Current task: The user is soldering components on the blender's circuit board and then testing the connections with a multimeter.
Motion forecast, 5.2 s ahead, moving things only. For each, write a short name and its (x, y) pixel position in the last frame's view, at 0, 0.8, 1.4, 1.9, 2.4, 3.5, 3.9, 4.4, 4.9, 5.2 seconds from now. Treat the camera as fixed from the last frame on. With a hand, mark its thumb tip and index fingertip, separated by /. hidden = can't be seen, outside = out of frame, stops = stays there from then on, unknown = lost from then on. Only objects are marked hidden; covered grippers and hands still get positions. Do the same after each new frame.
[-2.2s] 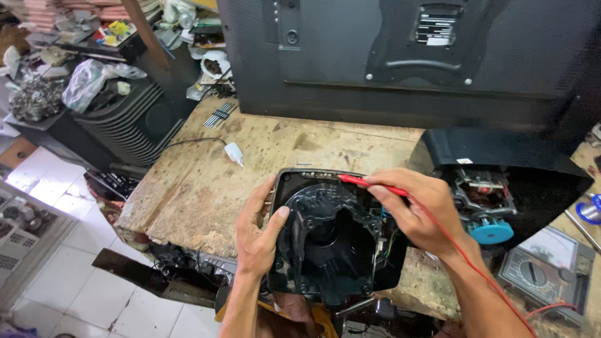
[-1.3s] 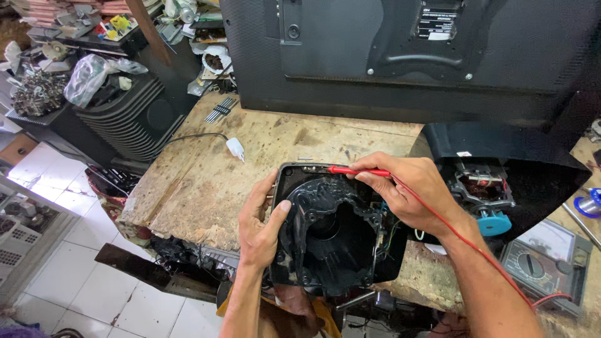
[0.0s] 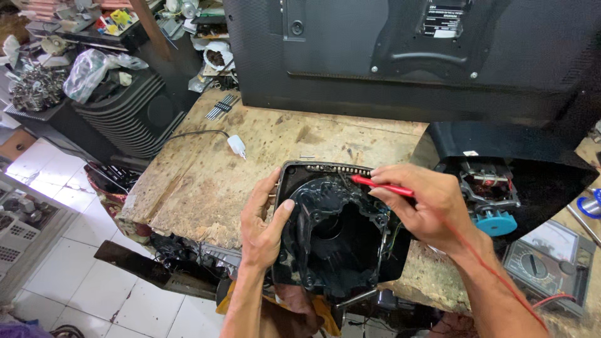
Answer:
red multimeter test probe: (381, 185) (378, 166) (377, 185) outside (388, 172) (451, 229) (370, 183) (379, 182) (379, 176) (369, 180)
right hand: (375, 189)/(374, 186) (357, 163)/(326, 168) (366, 174)/(351, 167) (435, 333)/(417, 303) (371, 165)/(339, 169) (508, 262)/(423, 217) (352, 183)/(354, 179) (363, 178)/(364, 180) (366, 173)/(365, 176) (354, 177)/(354, 180)

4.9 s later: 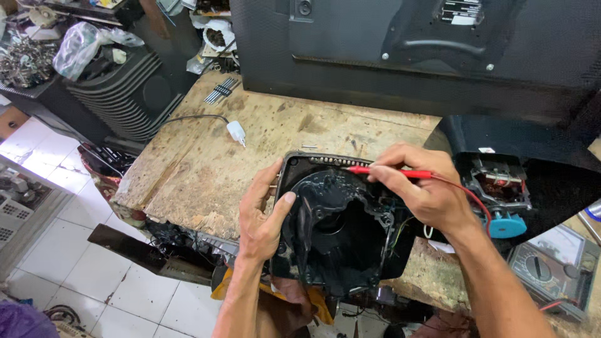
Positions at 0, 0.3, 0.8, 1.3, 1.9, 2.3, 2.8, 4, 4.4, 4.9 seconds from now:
red multimeter test probe: (390, 172) (379, 175) (361, 171) (357, 171) (349, 165) (345, 167) (409, 176) (421, 188) (435, 185) (394, 180)
left hand: (292, 194)/(280, 160) (292, 193)/(280, 160) (293, 195)/(279, 160) (294, 194)/(280, 158) (293, 193)/(280, 159) (292, 193)/(279, 159) (289, 194)/(280, 163) (288, 198)/(277, 164) (276, 194)/(266, 166) (279, 194)/(269, 165)
right hand: (376, 168)/(375, 171) (364, 172)/(362, 175) (346, 170)/(342, 170) (337, 170)/(337, 173) (331, 164)/(330, 164) (331, 171)/(332, 170) (392, 173)/(397, 177) (400, 186)/(401, 188) (416, 183)/(416, 187) (381, 180)/(391, 185)

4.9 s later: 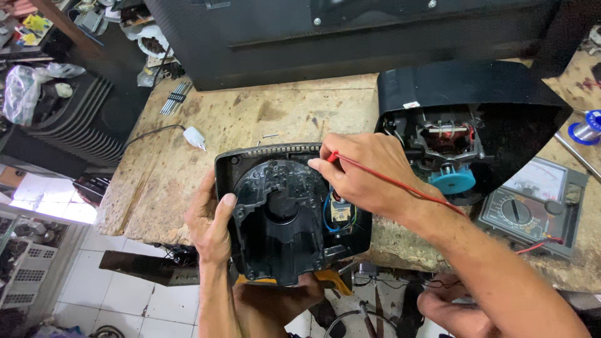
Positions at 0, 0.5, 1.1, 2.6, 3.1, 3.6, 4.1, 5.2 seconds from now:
red multimeter test probe: (332, 158) (347, 150) (384, 242) (336, 148) (330, 154) (332, 153) (330, 153) (379, 147)
right hand: (317, 161)/(331, 163) (330, 152)/(332, 156) (359, 261)/(369, 264) (324, 150)/(326, 152) (321, 150)/(325, 169) (318, 158)/(328, 163) (318, 157)/(327, 161) (364, 150)/(366, 154)

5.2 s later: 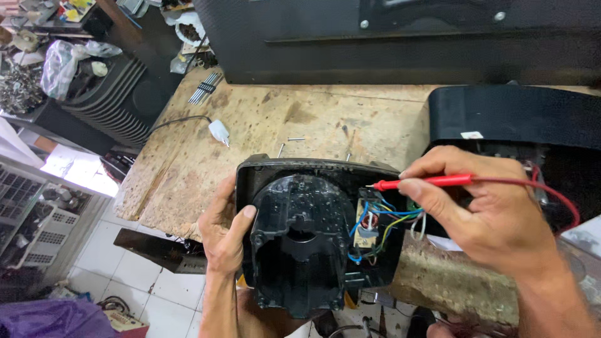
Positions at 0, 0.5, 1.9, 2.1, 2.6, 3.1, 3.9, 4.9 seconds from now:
red multimeter test probe: (423, 182) (375, 183) (286, 180) (279, 182) (297, 180) (377, 182) (407, 178) (410, 180)
right hand: (405, 183)/(405, 186) (359, 189)/(354, 181) (268, 191)/(268, 179) (260, 193)/(260, 185) (278, 183)/(279, 184) (359, 181)/(356, 184) (387, 185)/(383, 178) (394, 180)/(390, 179)

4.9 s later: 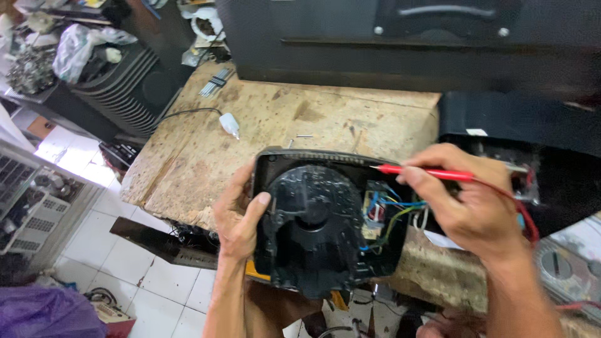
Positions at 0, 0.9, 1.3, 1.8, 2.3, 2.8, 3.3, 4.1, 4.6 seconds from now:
black plastic blender base cover: (327, 219) (327, 218) (318, 211) (319, 207) (322, 201) (321, 199) (323, 200) (326, 197) (319, 200)
red multimeter test probe: (424, 173) (442, 172) (419, 178) (389, 165) (410, 207) (426, 250) (436, 246) (420, 261) (445, 262)
left hand: (267, 195)/(254, 162) (267, 195)/(254, 161) (260, 186)/(248, 158) (260, 189)/(252, 156) (264, 186)/(254, 155) (265, 187)/(255, 153) (266, 190)/(253, 155) (267, 185)/(265, 155) (266, 184)/(260, 156)
right hand: (410, 171)/(405, 171) (425, 169)/(424, 166) (406, 182)/(397, 174) (378, 169)/(371, 165) (391, 206)/(394, 212) (414, 250)/(413, 246) (429, 231)/(427, 251) (406, 259)/(410, 264) (433, 246)/(420, 261)

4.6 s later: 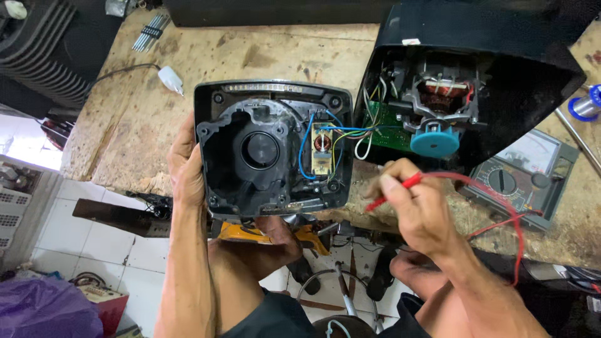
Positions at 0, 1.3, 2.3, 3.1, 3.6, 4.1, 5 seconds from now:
black plastic blender base cover: (272, 149) (262, 155) (270, 159) (263, 162) (264, 160) (268, 159) (270, 159)
red multimeter test probe: (393, 192) (374, 174) (379, 180) (285, 37) (289, 31) (306, 45) (464, 66)
left hand: (211, 138)/(201, 108) (190, 152)/(175, 103) (196, 165)/(190, 115) (193, 166)/(191, 112) (195, 163)/(192, 114) (187, 159)/(191, 113) (190, 166)/(190, 113)
right hand: (381, 177)/(371, 194) (356, 172)/(358, 176) (384, 183)/(372, 185) outside/(291, 27) outside/(309, 18) (310, 27)/(303, 50) (524, 62)/(501, 52)

